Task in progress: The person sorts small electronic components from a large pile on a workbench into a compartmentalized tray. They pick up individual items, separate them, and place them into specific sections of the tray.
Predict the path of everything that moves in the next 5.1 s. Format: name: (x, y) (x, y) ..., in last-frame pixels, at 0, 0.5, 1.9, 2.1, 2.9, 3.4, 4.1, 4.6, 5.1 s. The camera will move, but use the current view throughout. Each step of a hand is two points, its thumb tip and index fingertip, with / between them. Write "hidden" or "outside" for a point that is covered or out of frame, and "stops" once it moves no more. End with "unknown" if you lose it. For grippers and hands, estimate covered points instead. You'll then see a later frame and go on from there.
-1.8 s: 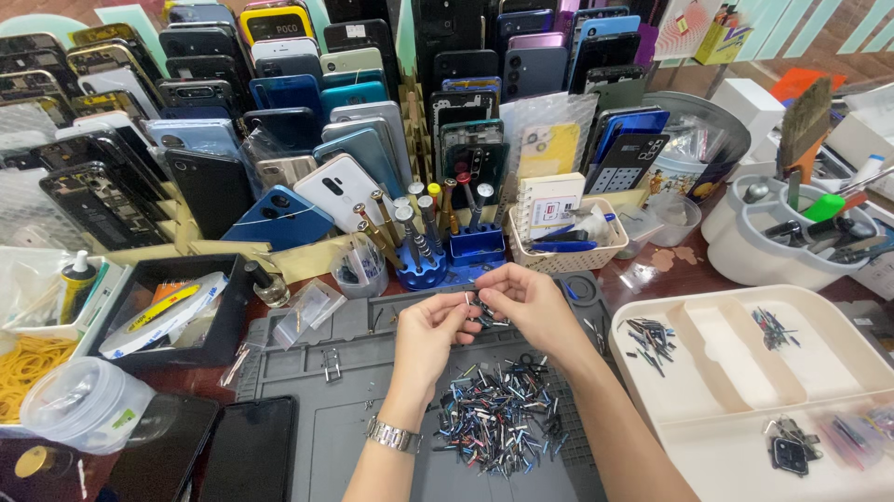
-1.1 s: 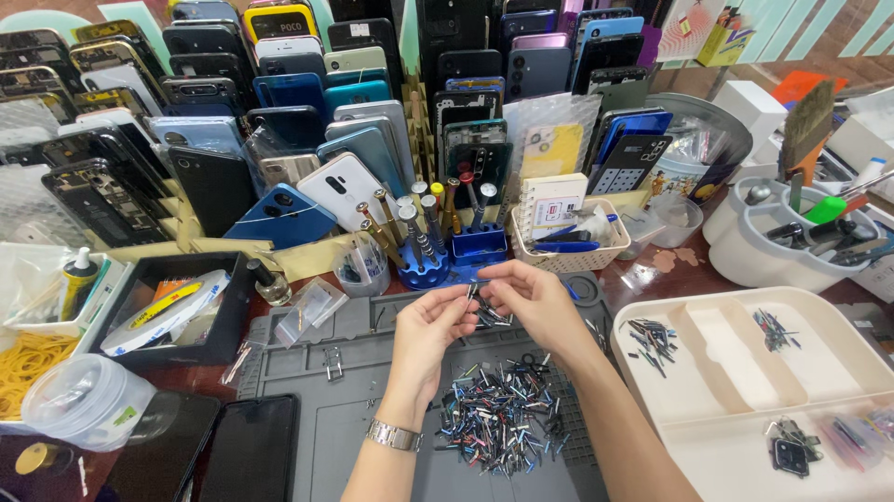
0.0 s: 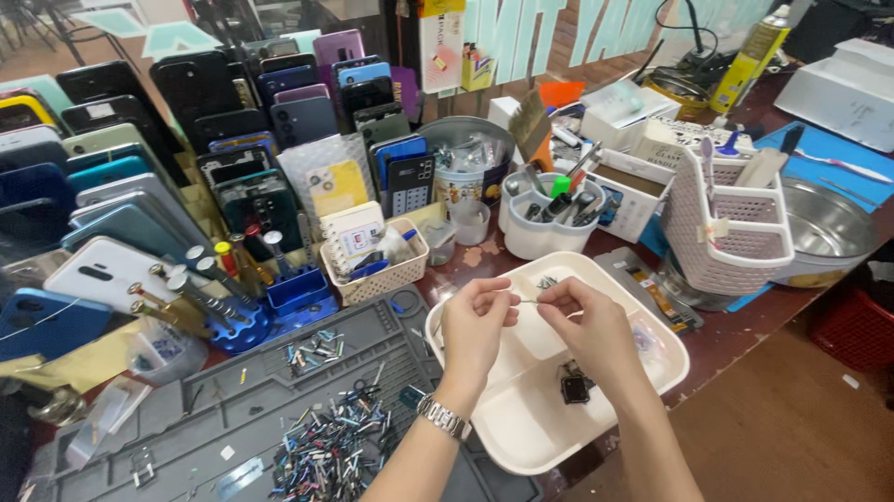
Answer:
small silver phone button: (528, 301) (531, 282) hidden hidden hidden hidden hidden hidden hidden
left hand: (506, 292)/(509, 285) (518, 288)/(517, 282) (275, 340)/(279, 343) (281, 335)/(285, 341) (295, 333)/(300, 336) (271, 330)/(278, 333) (287, 330)/(293, 325) (294, 333)/(295, 323) (298, 334)/(304, 321)
right hand: (540, 307)/(542, 301) (548, 284)/(542, 273) (331, 339)/(333, 332) (320, 342)/(331, 334) (309, 337)/(315, 330) (326, 345)/(329, 340) (307, 331)/(308, 325) (307, 332)/(307, 306) (306, 329)/(301, 314)

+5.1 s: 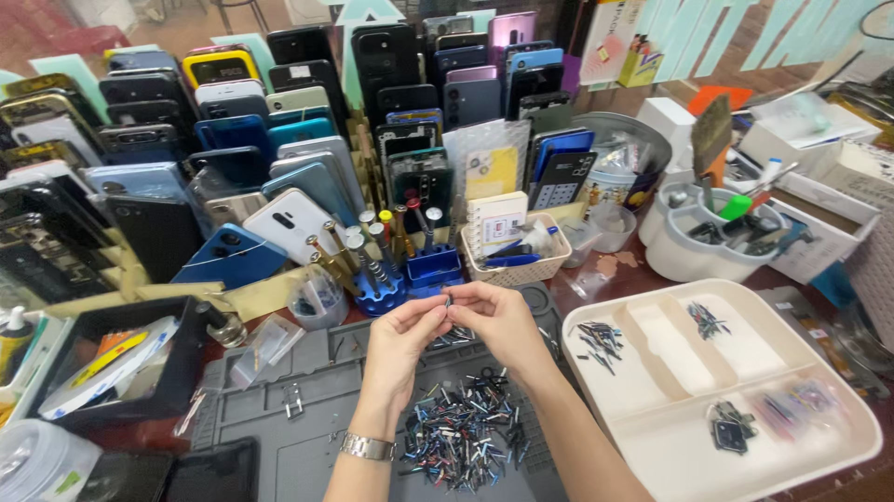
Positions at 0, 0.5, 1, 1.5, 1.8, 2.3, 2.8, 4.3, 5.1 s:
small dark phone button: (448, 300) (579, 310) hidden hidden hidden hidden hidden hidden hidden
left hand: (441, 311)/(446, 299) (573, 314)/(562, 302) (526, 302)/(534, 300) (414, 305)/(420, 305) (416, 302)/(423, 302) (414, 307)/(416, 306) (422, 334)/(419, 327) (436, 322)/(432, 326) (434, 309)/(435, 309)
right hand: (451, 308)/(445, 291) (591, 311)/(580, 308) (607, 305)/(607, 292) (472, 329)/(472, 319) (444, 338)/(452, 331) (452, 314)/(458, 314) (443, 325)/(445, 321) (458, 323)/(459, 314) (452, 303)/(452, 300)

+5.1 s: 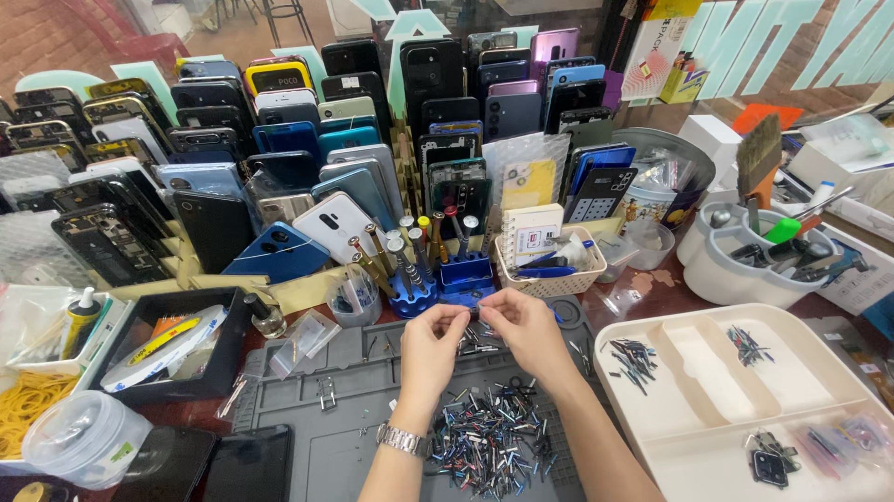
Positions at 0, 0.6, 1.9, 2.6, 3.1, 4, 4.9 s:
small thin phone button: (475, 310) (478, 306) (649, 348) hidden hidden hidden hidden
left hand: (466, 316)/(466, 316) (470, 311)/(476, 299) (649, 356)/(641, 355) (492, 345)/(486, 345) (462, 334)/(461, 331) (457, 318)/(459, 316) (461, 327)/(458, 319)
right hand: (484, 312)/(483, 309) (490, 307)/(490, 305) (659, 350)/(661, 348) (513, 355)/(517, 348) (496, 332)/(497, 323) (468, 327)/(473, 323) (474, 320)/(472, 302)

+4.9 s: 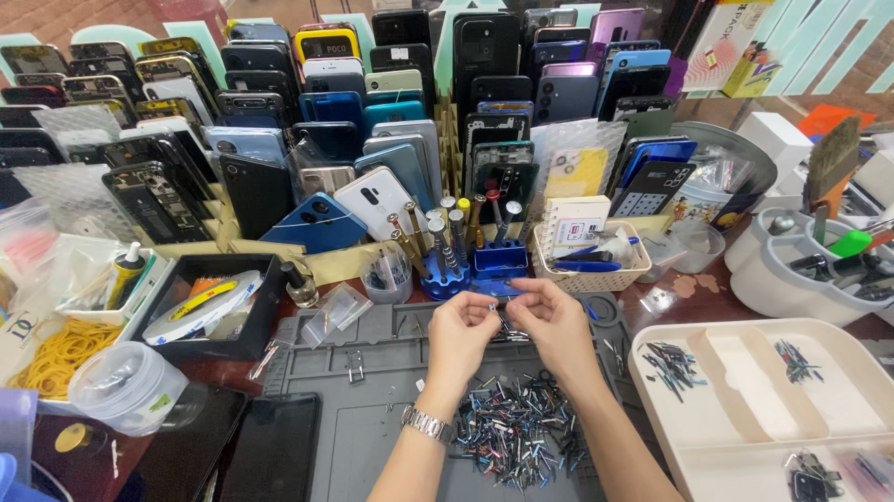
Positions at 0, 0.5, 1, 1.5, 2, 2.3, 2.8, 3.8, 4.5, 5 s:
small blue phone button: (500, 305) (505, 304) (508, 304) (652, 338) hidden hidden hidden hidden hidden hidden
left hand: (497, 314)/(494, 305) (504, 310)/(497, 299) (506, 312)/(500, 299) (653, 349)/(647, 347) (680, 361)/(678, 356) (614, 335)/(608, 331) (474, 303)/(474, 300) (486, 302)/(486, 300) (495, 297)/(502, 296) (494, 297)/(499, 295)
right hand: (511, 307)/(511, 289) (516, 303)/(511, 302) (512, 305)/(511, 307) (667, 341)/(661, 340) (723, 348)/(722, 354) (668, 337)/(668, 330) (539, 329)/(539, 321) (518, 325)/(525, 323) (510, 308)/(510, 302) (512, 308)/(515, 292)

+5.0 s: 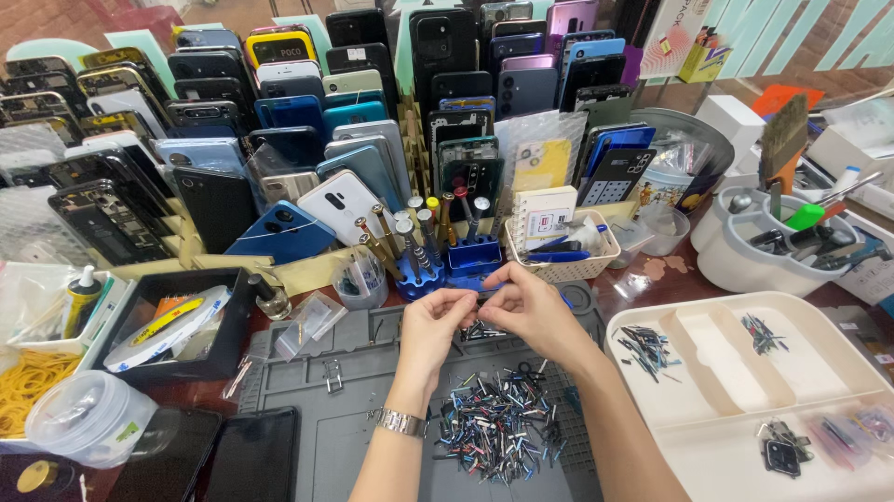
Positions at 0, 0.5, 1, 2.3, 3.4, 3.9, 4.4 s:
small metallic phone button: (479, 296) (468, 296) (478, 299) (503, 296) (772, 326) hidden hidden
left hand: (469, 297)/(474, 294) (467, 298)/(469, 298) (471, 299)/(477, 299) (495, 299)/(502, 295) (756, 335)/(757, 338) (765, 333)/(768, 331) (712, 326)/(717, 318)
right hand: (488, 306)/(490, 290) (497, 319)/(504, 316) (484, 307)/(481, 315) (505, 308)/(505, 307) (791, 335)/(792, 334) (795, 339)/(774, 329) (730, 309)/(720, 299)

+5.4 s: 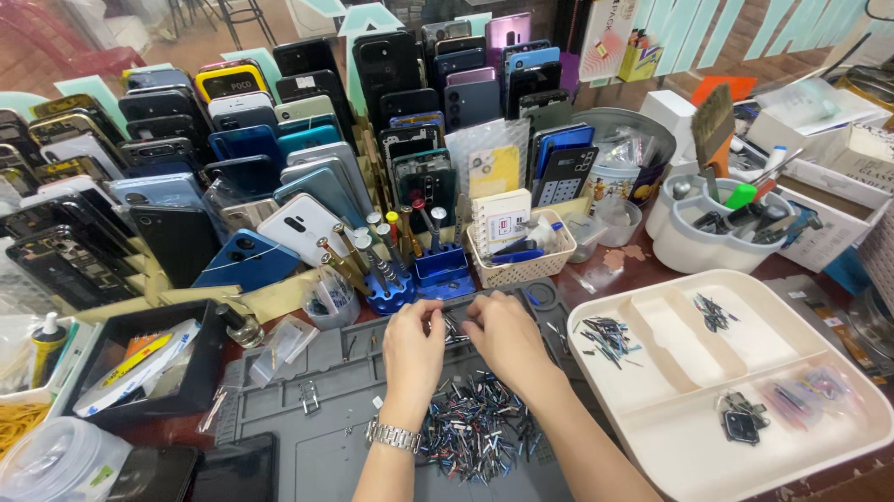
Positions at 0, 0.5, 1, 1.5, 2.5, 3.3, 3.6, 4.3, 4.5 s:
bunch of thin phone buttons: hidden hidden hidden hidden (539, 309) (708, 300) (740, 289) (755, 290) (756, 288)
left hand: (438, 312)/(438, 307) (526, 335)/(526, 328) (548, 331)/(563, 315) (539, 315)/(542, 309) (529, 305)/(537, 303) (699, 295)/(704, 293) (734, 294)/(739, 293) (746, 283)/(745, 283) (751, 282)/(743, 284)
right hand: (471, 327)/(475, 319) (567, 352)/(572, 308) (578, 348)/(578, 320) (559, 330)/(564, 322) (549, 315)/(548, 318) (729, 307)/(714, 302) (751, 308)/(741, 305) (779, 286)/(756, 285) (775, 299)/(763, 289)

